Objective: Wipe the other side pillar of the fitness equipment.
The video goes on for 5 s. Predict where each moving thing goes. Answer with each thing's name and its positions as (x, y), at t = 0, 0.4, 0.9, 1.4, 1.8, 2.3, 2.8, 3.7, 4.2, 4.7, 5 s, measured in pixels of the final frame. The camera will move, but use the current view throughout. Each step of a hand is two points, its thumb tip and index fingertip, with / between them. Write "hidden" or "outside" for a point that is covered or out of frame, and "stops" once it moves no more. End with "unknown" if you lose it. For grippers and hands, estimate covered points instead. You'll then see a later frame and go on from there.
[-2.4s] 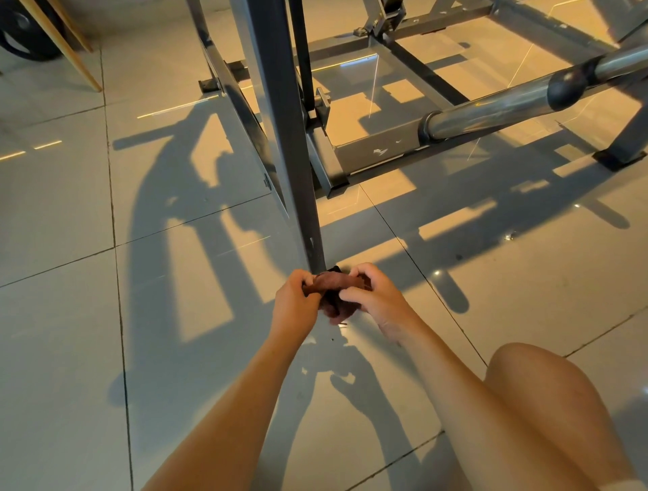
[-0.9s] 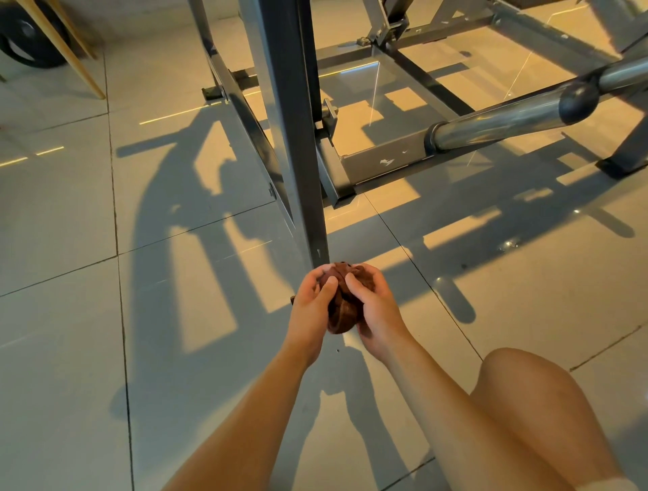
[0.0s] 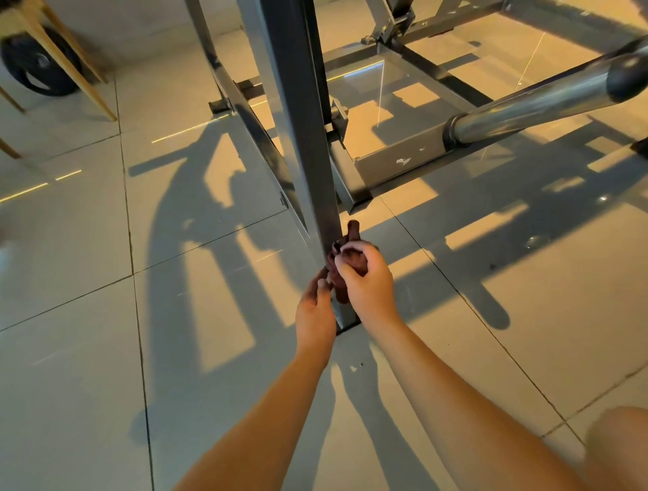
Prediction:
reddish-brown cleaning cloth: (347, 263) (352, 303) (352, 314) (335, 299) (342, 300) (340, 295) (343, 307) (338, 229) (313, 81) hidden hidden
left hand: (321, 281)/(332, 267) (332, 305)/(336, 291) (332, 324)/(338, 313) (322, 300)/(318, 291) (339, 293)/(331, 284) (337, 291)/(326, 278) (336, 303)/(331, 294) (322, 252)/(312, 226) (289, 96)/(280, 85) unknown
right hand: (341, 261)/(343, 249) (343, 308)/(346, 299) (345, 314)/(346, 308) (363, 289)/(357, 281) (354, 270)/(345, 269) (353, 276)/(341, 275) (349, 295)/(347, 294) (347, 217)/(343, 192) (331, 39)/(323, 22) unknown

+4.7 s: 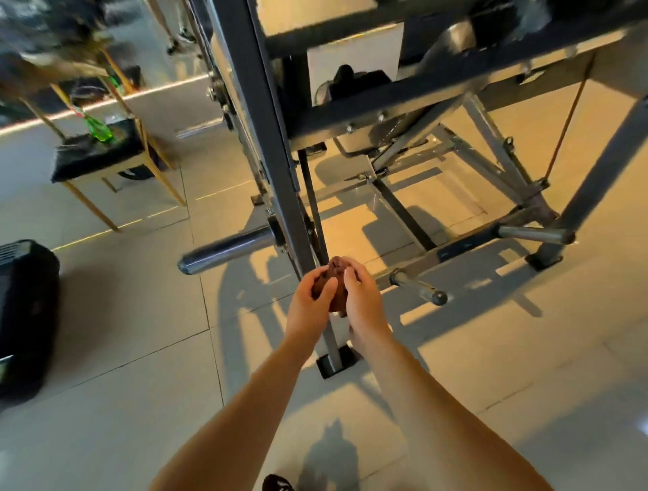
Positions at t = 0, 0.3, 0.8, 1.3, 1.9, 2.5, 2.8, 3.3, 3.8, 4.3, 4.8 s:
reddish-brown cleaning cloth: (335, 284) (339, 248) (348, 106) outside outside outside outside outside outside outside outside
left hand: (331, 279)/(330, 269) (325, 237)/(324, 239) (319, 88)/(336, 91) (328, 1)/outside outside (313, 1)/outside (314, 4)/outside (313, 11)/outside (312, 13)/outside (304, 22)/outside (312, 33)/(297, 10)
right hand: (351, 267)/(341, 257) (359, 223)/(347, 212) (347, 75)/(344, 58) outside outside outside outside outside outside outside outside

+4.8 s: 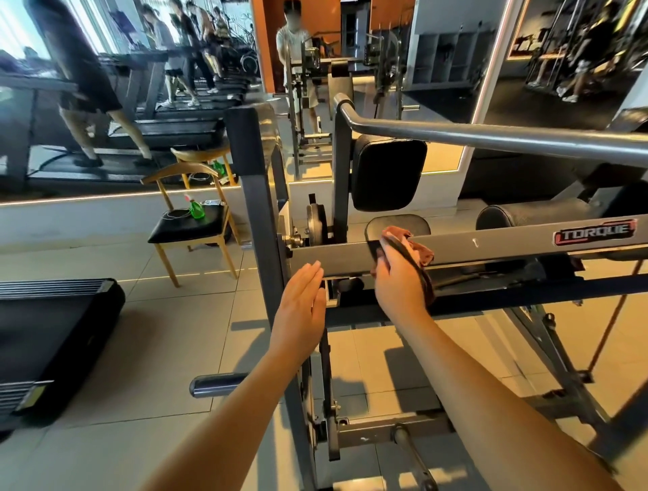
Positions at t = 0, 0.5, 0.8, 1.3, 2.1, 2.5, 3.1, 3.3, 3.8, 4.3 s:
reddish-brown cleaning cloth: (408, 254) (445, 243) (463, 243) (442, 249) (420, 248) (426, 248) (479, 240) (473, 242) (465, 261) (498, 260)
left hand: (320, 287)/(318, 264) (370, 270)/(365, 246) (397, 271)/(394, 247) (377, 275)/(371, 248) (377, 272)/(373, 251) (388, 274)/(386, 255) (420, 276)/(410, 254) (445, 277)/(437, 241) (445, 267)/(430, 250) (464, 271)/(453, 249)
right hand: (379, 258)/(379, 237) (412, 251)/(425, 232) (453, 245)/(450, 225) (433, 244)/(425, 227) (415, 273)/(408, 245) (420, 270)/(413, 240) (474, 248)/(474, 222) (443, 251)/(437, 226) (465, 271)/(459, 238) (499, 258)/(494, 227)

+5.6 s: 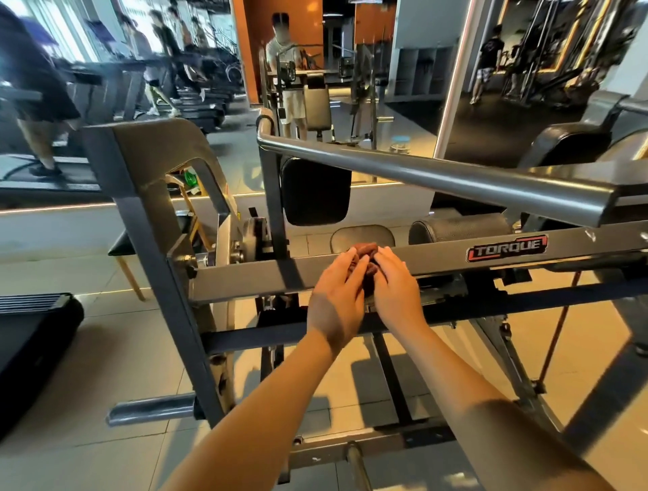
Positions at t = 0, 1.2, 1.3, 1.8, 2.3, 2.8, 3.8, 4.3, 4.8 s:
reddish-brown cleaning cloth: (366, 258) (494, 259) (528, 246) (565, 223) (589, 266) (614, 262) (610, 286) (608, 278) outside
left hand: (363, 281)/(362, 251) (482, 263)/(476, 237) (521, 256)/(520, 233) (577, 240)/(574, 228) (579, 251)/(567, 235) (590, 251)/(571, 236) (586, 259)/(570, 239) (586, 262)/(571, 241) (632, 260)/(615, 238)
right hand: (377, 265)/(368, 250) (521, 265)/(507, 243) (535, 257)/(524, 232) (567, 239)/(560, 219) (590, 243)/(578, 229) (628, 235)/(622, 221) (614, 245)/(597, 228) (627, 236)/(618, 219) outside

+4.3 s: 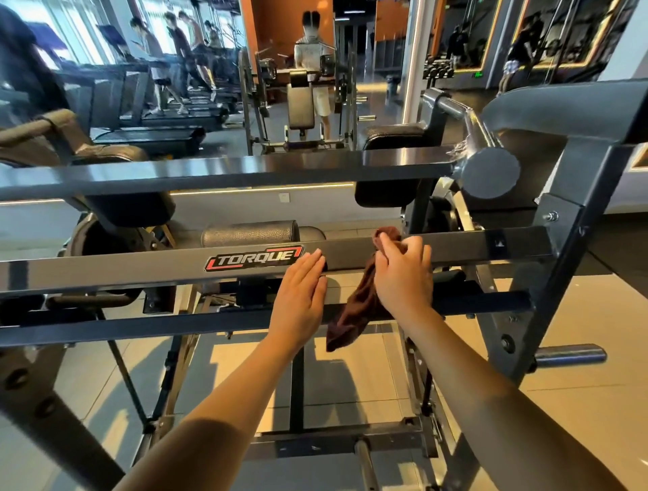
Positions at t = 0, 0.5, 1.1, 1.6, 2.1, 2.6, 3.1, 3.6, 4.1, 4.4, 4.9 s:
reddish-brown cleaning cloth: (362, 296) (417, 297) (421, 287) (431, 284) (432, 298) (442, 298) (441, 302) (450, 305) (476, 292) (515, 300) (504, 304)
left hand: (323, 277)/(321, 253) (379, 277)/(376, 252) (406, 269)/(402, 251) (402, 269)/(394, 249) (402, 271)/(395, 250) (404, 274)/(396, 252) (400, 273)/(394, 252) (415, 270)/(399, 251) (472, 273)/(453, 252) (503, 264)/(485, 245) (504, 265)/(486, 249)
right hand: (381, 250)/(386, 231) (421, 261)/(429, 243) (423, 263)/(416, 248) (428, 266)/(415, 243) (446, 273)/(439, 245) (459, 257)/(459, 230) (458, 256)/(457, 224) (451, 256)/(447, 223) (489, 257)/(486, 222) (523, 252)/(519, 220) (504, 266)/(501, 234)

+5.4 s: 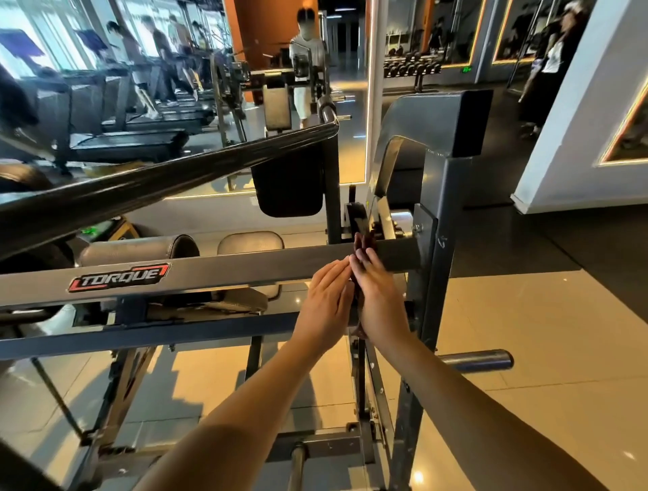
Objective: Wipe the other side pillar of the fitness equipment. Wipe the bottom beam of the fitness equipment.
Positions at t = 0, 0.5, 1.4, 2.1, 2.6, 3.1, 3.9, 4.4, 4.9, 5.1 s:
reddish-brown cleaning cloth: (357, 294) (349, 271) (320, 332) (226, 351) outside outside outside outside (12, 488) outside
left hand: (348, 284)/(352, 262) (337, 287)/(338, 264) (261, 298)/(253, 278) (217, 344)/(214, 321) (82, 448)/(87, 428) outside outside outside outside outside
right hand: (362, 289)/(356, 256) (352, 288)/(343, 255) (285, 264)/(273, 238) (209, 324)/(195, 306) (93, 434)/(96, 408) outside outside (1, 462)/outside (11, 475)/(10, 467) (24, 484)/(22, 476)

